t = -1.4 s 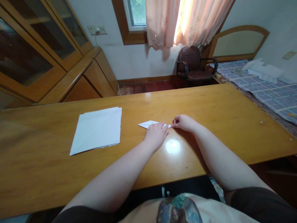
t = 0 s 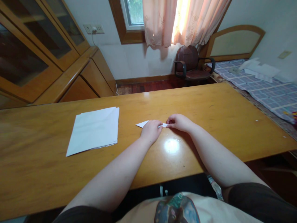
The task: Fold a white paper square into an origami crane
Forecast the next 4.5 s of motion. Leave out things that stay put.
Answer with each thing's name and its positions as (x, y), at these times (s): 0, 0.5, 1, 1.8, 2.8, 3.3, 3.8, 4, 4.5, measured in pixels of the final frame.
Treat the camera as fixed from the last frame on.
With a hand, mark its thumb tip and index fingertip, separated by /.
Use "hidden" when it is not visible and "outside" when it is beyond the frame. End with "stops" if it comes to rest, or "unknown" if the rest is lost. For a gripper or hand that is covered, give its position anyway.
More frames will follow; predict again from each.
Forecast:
right hand: (168, 126)/(168, 125) (167, 125)/(168, 125) (167, 126)/(168, 125) (172, 127)/(171, 127) (173, 123)/(177, 123) (168, 127)/(167, 126) (168, 127)/(169, 127) (168, 127)/(169, 128) (165, 127)/(171, 127)

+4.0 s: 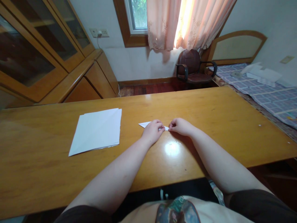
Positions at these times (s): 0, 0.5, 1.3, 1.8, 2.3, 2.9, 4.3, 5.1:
left hand: (164, 129)/(164, 130) (164, 129)/(164, 130) (163, 129)/(164, 128) (158, 126)/(158, 126) (162, 129)/(157, 125) (158, 127)/(155, 122) (153, 124)/(150, 124) (143, 120)/(144, 117)
right hand: (169, 130)/(170, 130) (167, 130)/(172, 130) (173, 131)/(175, 129) (169, 130)/(170, 128) (165, 129)/(164, 131) (163, 129)/(162, 131) stops

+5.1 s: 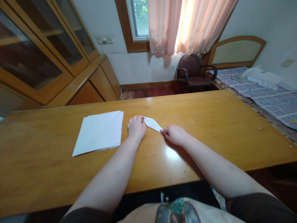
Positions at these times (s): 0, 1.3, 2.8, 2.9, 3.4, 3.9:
folded white origami paper: (153, 124) (156, 127) (158, 126) stops
right hand: (163, 133)/(162, 134) (164, 126)/(166, 128) (179, 119)/(178, 121) (178, 119)/(178, 121) (175, 119)/(176, 122) (165, 124)/(168, 128)

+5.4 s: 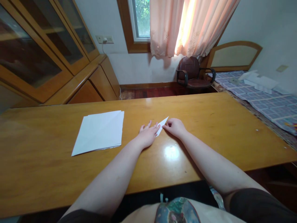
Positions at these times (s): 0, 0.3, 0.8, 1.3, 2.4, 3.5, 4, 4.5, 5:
left hand: (156, 134)/(160, 126) (156, 134)/(160, 126) (157, 133)/(160, 125) (159, 134)/(159, 129) (156, 130)/(154, 124) (155, 128)/(152, 119) (155, 128)/(153, 125) (154, 126)/(154, 121) (154, 124)/(155, 121)
right hand: (163, 125)/(169, 128) (165, 124)/(169, 126) (169, 116)/(170, 120) (161, 125)/(159, 123) (160, 124)/(163, 125) (158, 127)/(158, 122) (158, 126)/(159, 123) (157, 124)/(158, 121) (157, 123)/(160, 123)

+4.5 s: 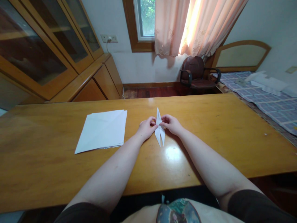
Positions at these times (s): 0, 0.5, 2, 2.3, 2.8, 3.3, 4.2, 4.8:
left hand: (157, 126)/(157, 121) (157, 124)/(158, 121) (160, 132)/(161, 124) (158, 126)/(158, 126) (158, 126)/(158, 129) (158, 126)/(159, 127) (158, 125)/(158, 127) (157, 127)/(158, 121)
right hand: (160, 124)/(161, 121) (160, 123)/(163, 123) (162, 129)/(159, 126) (160, 126)/(159, 125) (161, 126)/(161, 127) stops

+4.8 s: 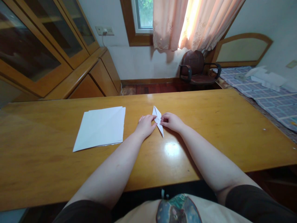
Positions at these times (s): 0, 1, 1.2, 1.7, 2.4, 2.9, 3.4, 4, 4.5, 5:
left hand: (156, 124)/(157, 118) (156, 123)/(153, 110) (156, 122)/(153, 109) (157, 122)/(158, 115) (162, 124)/(159, 114) (162, 122)/(155, 117) (161, 122)/(156, 117) (157, 120)/(154, 114) (157, 118)/(156, 116) (157, 118)/(156, 115)
right hand: (161, 123)/(162, 123) (161, 123)/(159, 120) (161, 123)/(161, 121) (160, 120)/(161, 119) (158, 121)/(160, 120) (159, 118)/(159, 118) (158, 119)/(159, 118) (161, 116)/(162, 114) (161, 116)/(162, 116) (160, 116)/(161, 116)

